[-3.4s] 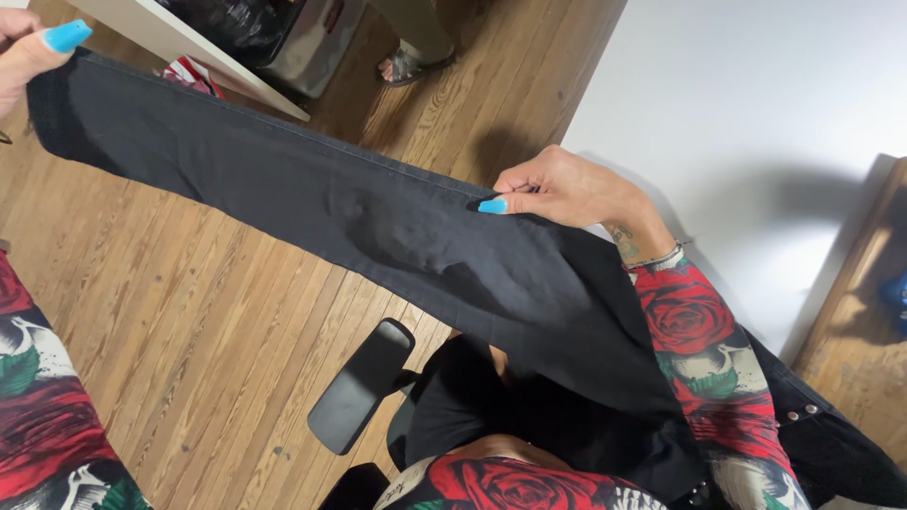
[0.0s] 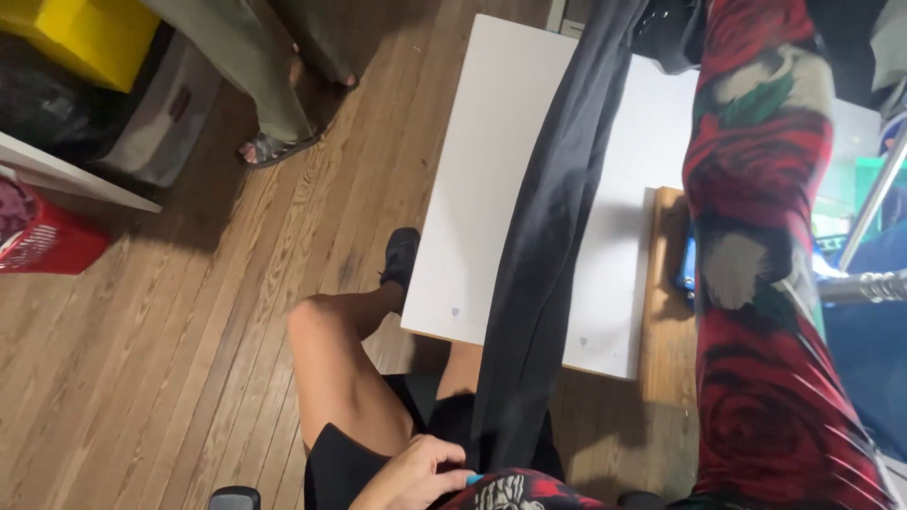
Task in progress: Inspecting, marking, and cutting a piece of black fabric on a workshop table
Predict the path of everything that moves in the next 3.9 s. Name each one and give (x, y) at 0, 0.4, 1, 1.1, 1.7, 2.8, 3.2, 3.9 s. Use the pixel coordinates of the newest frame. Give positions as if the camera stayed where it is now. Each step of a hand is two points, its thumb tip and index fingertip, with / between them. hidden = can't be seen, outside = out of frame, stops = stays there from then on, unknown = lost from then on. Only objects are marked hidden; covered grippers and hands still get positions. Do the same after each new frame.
black pants: (553, 213) (530, 234) (535, 261) (540, 266) (544, 261) (535, 312) (538, 217) (527, 307)
left hand: (476, 475)/(444, 484) (473, 490)/(441, 488) (473, 478)/(483, 476) (472, 454)/(466, 458) (523, 250)/(497, 268) (482, 284)/(457, 303) (510, 294)/(456, 307) (484, 335)/(458, 359)

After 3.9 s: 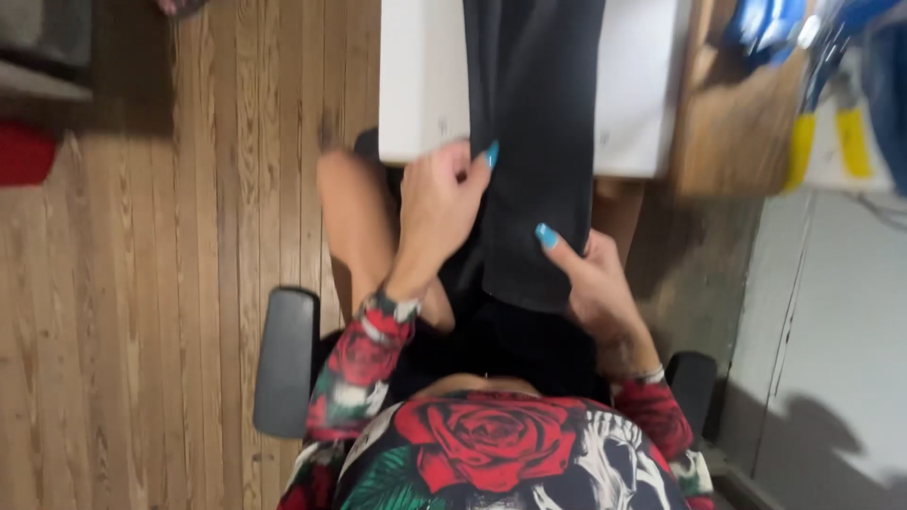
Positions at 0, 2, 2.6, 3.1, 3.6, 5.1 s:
black pants: (536, 113) outside outside (552, 12) (539, 6) (578, 120)
left hand: (490, 156)/(464, 189) (503, 207)/(454, 234) (511, 201)/(464, 227) (511, 212)/(481, 236) (504, 220)/(467, 247) (532, 224)/(524, 230)
right hand: (531, 231)/(530, 239) outside outside unknown

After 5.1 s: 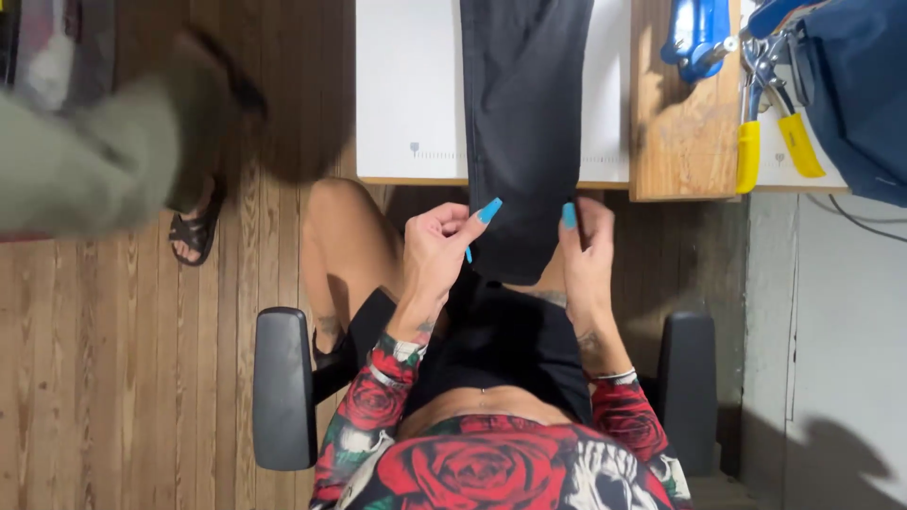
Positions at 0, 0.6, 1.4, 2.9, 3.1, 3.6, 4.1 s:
black pants: (524, 106) (528, 155) (525, 173) (521, 130) (516, 144) (527, 165) (529, 151)
left hand: (489, 214)/(483, 222) (492, 248)/(482, 254) (495, 291)/(473, 302) (486, 292)/(448, 322) (485, 306)/(473, 337) (493, 310)/(493, 322) (499, 310)/(495, 301)
right hand: (565, 211)/(578, 198) (524, 247)/(533, 246) (533, 294)/(532, 295) (444, 188)/(460, 117) (450, 225)/(458, 161) (522, 287)/(530, 285) (576, 287)/(578, 282)

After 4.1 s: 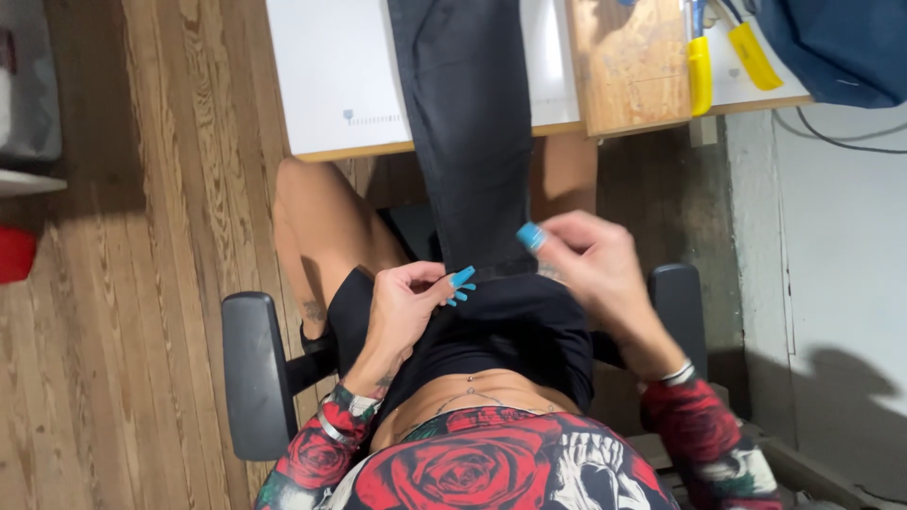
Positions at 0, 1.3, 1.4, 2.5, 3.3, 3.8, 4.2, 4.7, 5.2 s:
black pants: (468, 106) (461, 72) (463, 75) (465, 96) (460, 103) (470, 138) (472, 157) (481, 155) (490, 150)
black-handled scissors: hidden outside outside (644, 71) (685, 81) (685, 91) (714, 129) (580, 249) (608, 225)
left hand: (463, 278)/(459, 270) (451, 280)/(450, 277) (449, 280)/(450, 277) (453, 279)/(451, 280) (454, 281)/(451, 278) (446, 294)/(450, 276) (448, 296)/(459, 281) (454, 292)/(460, 272) (448, 259)/(461, 267)
right hand: (534, 239)/(534, 234) outside outside/(895, 3) (605, 131)/(630, 114) (699, 130)/(749, 135) (679, 133)/(707, 136) (695, 141)/(712, 157) (546, 286)/(540, 267) (537, 261)/(564, 253)

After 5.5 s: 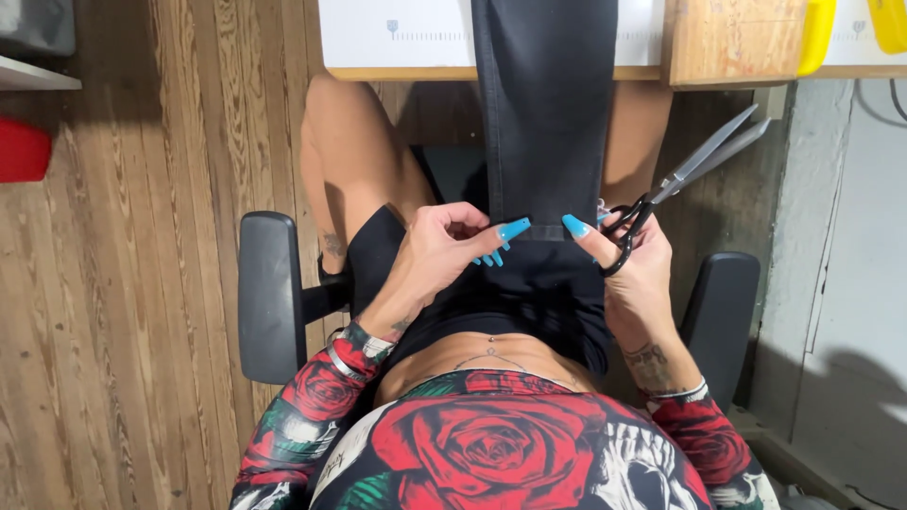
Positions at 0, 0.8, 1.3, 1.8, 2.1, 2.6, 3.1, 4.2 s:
black pants: (546, 85) (536, 83) (536, 86) (534, 82) (532, 82) (523, 75) (524, 62) (513, 26)
black-handled scissors: (666, 188) (656, 190) (658, 192) (651, 195) (652, 194) (640, 160) outside (764, 3)
left hand: (510, 234)/(496, 238) (496, 236)/(501, 251) (504, 233)/(489, 236) (498, 235)/(498, 253) (495, 237)/(499, 254) (486, 237)/(493, 252) (487, 235)/(493, 264) (477, 196)/(468, 197)
right hand: (574, 224)/(607, 219) (563, 223)/(593, 214) (555, 223)/(600, 219) (560, 226)/(599, 225) (559, 226)/(598, 224) (581, 201)/(611, 205) (814, 51)/(830, 11) (476, 18)/outside

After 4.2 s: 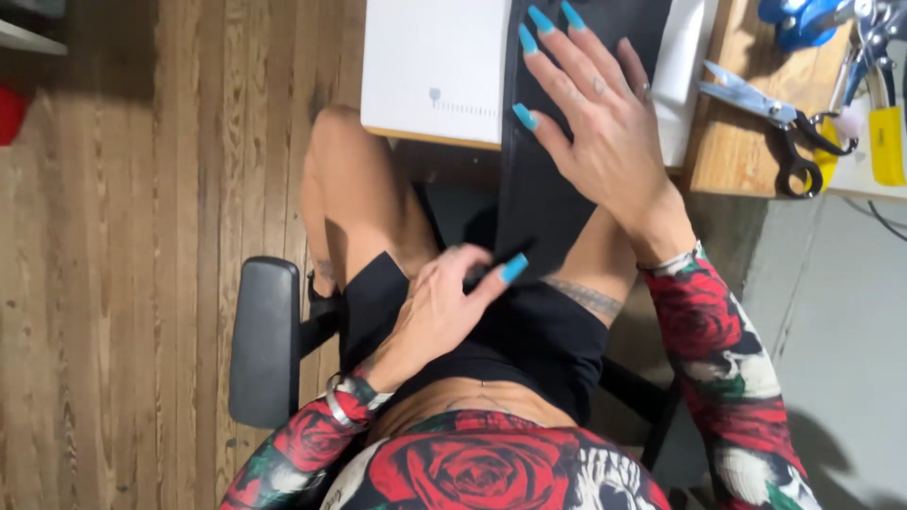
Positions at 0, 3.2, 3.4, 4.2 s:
black pants: (567, 120) (568, 150) (567, 152) (574, 159)
black-handled scissors: (779, 113) (779, 113) (794, 115) (589, 383)
left hand: (506, 272)/(492, 263) (499, 294)/(496, 283) (498, 294)/(497, 284) (498, 304)/(505, 289)
right hand: (532, 107)/(531, 56) (838, 161)/(860, 134) (814, 178)/(849, 138) (600, 451)/(605, 423)

